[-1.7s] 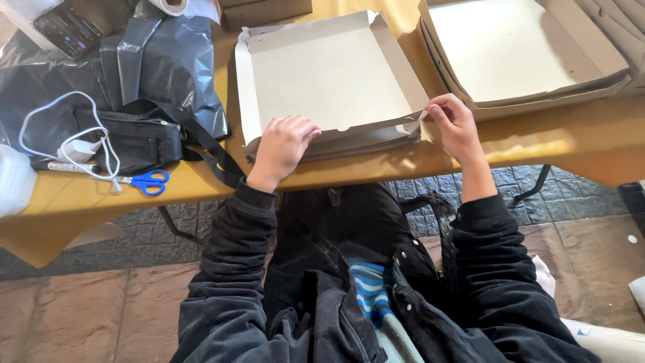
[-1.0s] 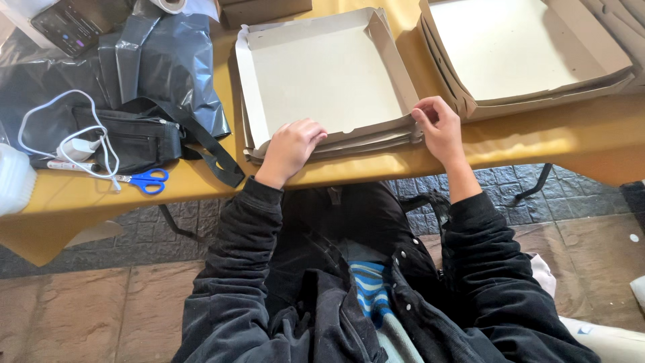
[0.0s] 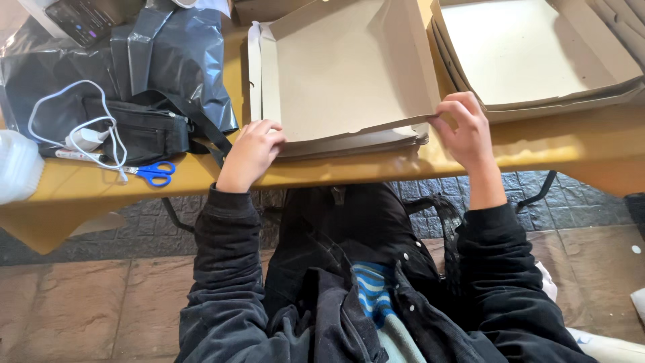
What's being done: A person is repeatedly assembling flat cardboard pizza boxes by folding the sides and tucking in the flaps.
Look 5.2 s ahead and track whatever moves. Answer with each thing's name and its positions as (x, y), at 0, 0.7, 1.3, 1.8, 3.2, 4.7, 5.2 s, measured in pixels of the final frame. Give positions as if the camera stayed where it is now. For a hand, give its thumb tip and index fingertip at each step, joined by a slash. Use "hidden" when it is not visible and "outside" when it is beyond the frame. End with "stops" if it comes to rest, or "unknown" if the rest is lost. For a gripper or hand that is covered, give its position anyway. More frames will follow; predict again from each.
cardboard pizza box tray: (348, 69) (335, 102) (340, 103) (349, 99) (346, 103) (363, 99) (367, 96)
left hand: (280, 146)/(287, 142) (302, 181)/(313, 183) (326, 179)/(340, 172) (328, 168)/(338, 168) (285, 154)/(283, 150) (338, 186)/(345, 166) (347, 198)/(346, 171)
right hand: (429, 118)/(436, 110) (436, 125)/(431, 108) (342, 189)/(338, 184) (341, 186)/(339, 180) (387, 185)/(384, 176) (341, 194)/(338, 186) (342, 183)/(341, 176)

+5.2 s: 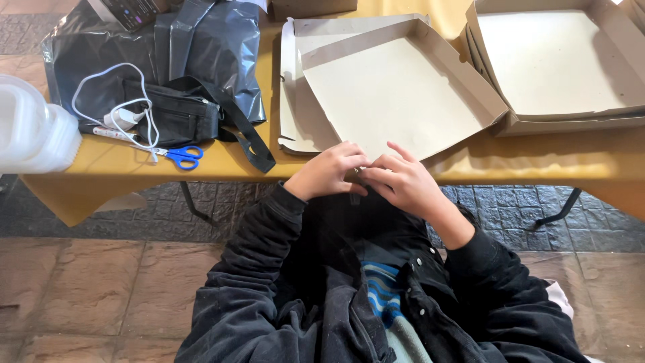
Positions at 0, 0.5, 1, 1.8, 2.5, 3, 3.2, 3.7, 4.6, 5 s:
cardboard pizza box tray: (398, 97) (390, 105) (383, 106) (382, 102) (386, 95) (388, 95) (389, 93) (380, 87) (492, 43) (571, 34)
left hand: (368, 197)/(369, 170) (338, 168)/(340, 153) (290, 136)/(295, 138) (348, 185)/(345, 178) (362, 183)/(356, 169) (370, 193)/(367, 173) (375, 191)/(369, 167) (356, 163)/(349, 151) (428, 139)/(421, 129) (503, 106)/(494, 98)
right hand: (366, 181)/(365, 175) (367, 199)/(371, 178) (417, 190)/(409, 180) (449, 149)/(438, 137) (367, 192)/(365, 185) (369, 184)/(369, 174) (370, 179)/(370, 169) (414, 146)/(413, 132) (532, 105)/(532, 103) (582, 108)/(608, 90)

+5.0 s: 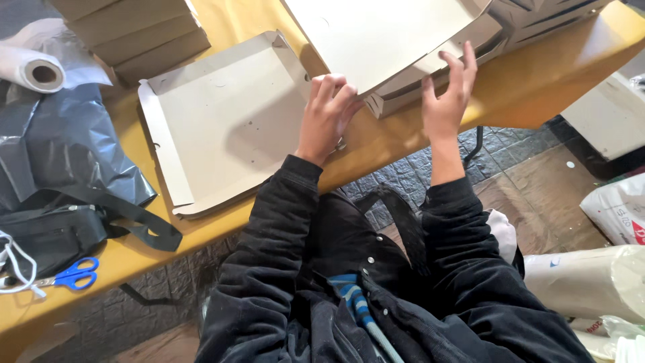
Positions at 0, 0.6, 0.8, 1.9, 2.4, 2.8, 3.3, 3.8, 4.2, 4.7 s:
cardboard pizza box tray: (383, 22) (405, 18) (404, 21) (407, 32) (402, 36) stops
cardboard pizza box tray: (234, 123) (234, 123) (234, 123) (234, 123) (234, 123) (236, 123) (239, 118) (243, 129) stops
left hand: (363, 101)/(352, 97) (383, 87)/(377, 79) (384, 88)/(377, 77) (381, 104)/(381, 72) (280, 180)/(276, 166) (252, 189)/(250, 182) (245, 172)/(245, 171) (252, 188)/(250, 188) (261, 192)/(263, 193) (232, 222)/(235, 214)
right hand: (429, 75)/(438, 54) (420, 82)/(419, 84) (419, 82)/(418, 85) (419, 84)/(419, 83) (360, 111)/(362, 102) (331, 133)/(331, 121) (350, 125)/(339, 117) (347, 134)/(349, 134) (347, 152)/(351, 140) (358, 138)/(355, 131)

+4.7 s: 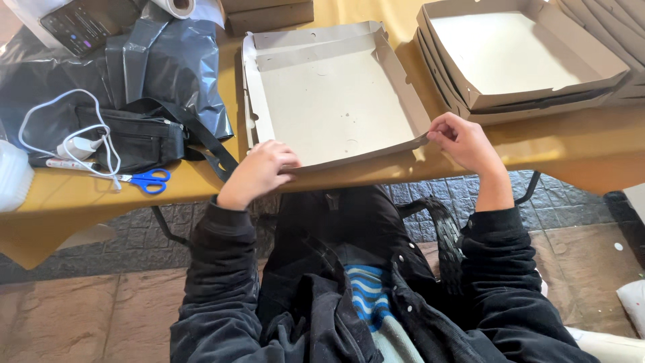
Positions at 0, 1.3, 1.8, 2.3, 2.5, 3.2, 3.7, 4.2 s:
cardboard pizza box tray: (335, 99) (340, 97) (345, 95) (344, 91) (345, 92) (341, 104) (353, 105) (351, 105)
left hand: (292, 178)/(297, 171) (337, 182)/(344, 171) (338, 179)/(354, 160) (323, 169)/(348, 155) (316, 153)/(331, 150) (296, 157)/(305, 155) (292, 169)/(293, 173) (329, 188)/(341, 180)
right hand: (433, 137)/(432, 130) (345, 188)/(344, 178) (341, 176)/(340, 171) (345, 175)/(341, 169) (349, 174)/(345, 169) (374, 180)/(369, 174) (420, 160)/(409, 153) (361, 175)/(357, 168)

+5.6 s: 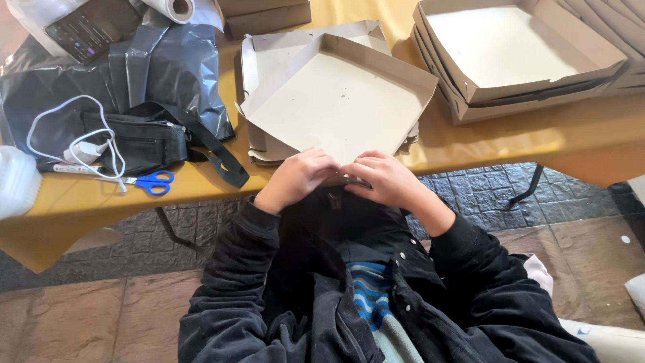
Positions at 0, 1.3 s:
cardboard pizza box tray: (335, 106) (360, 103)
left hand: (334, 176)/(338, 172) (318, 179)/(328, 168)
right hand: (345, 187)/(346, 175) (395, 160)/(391, 152)

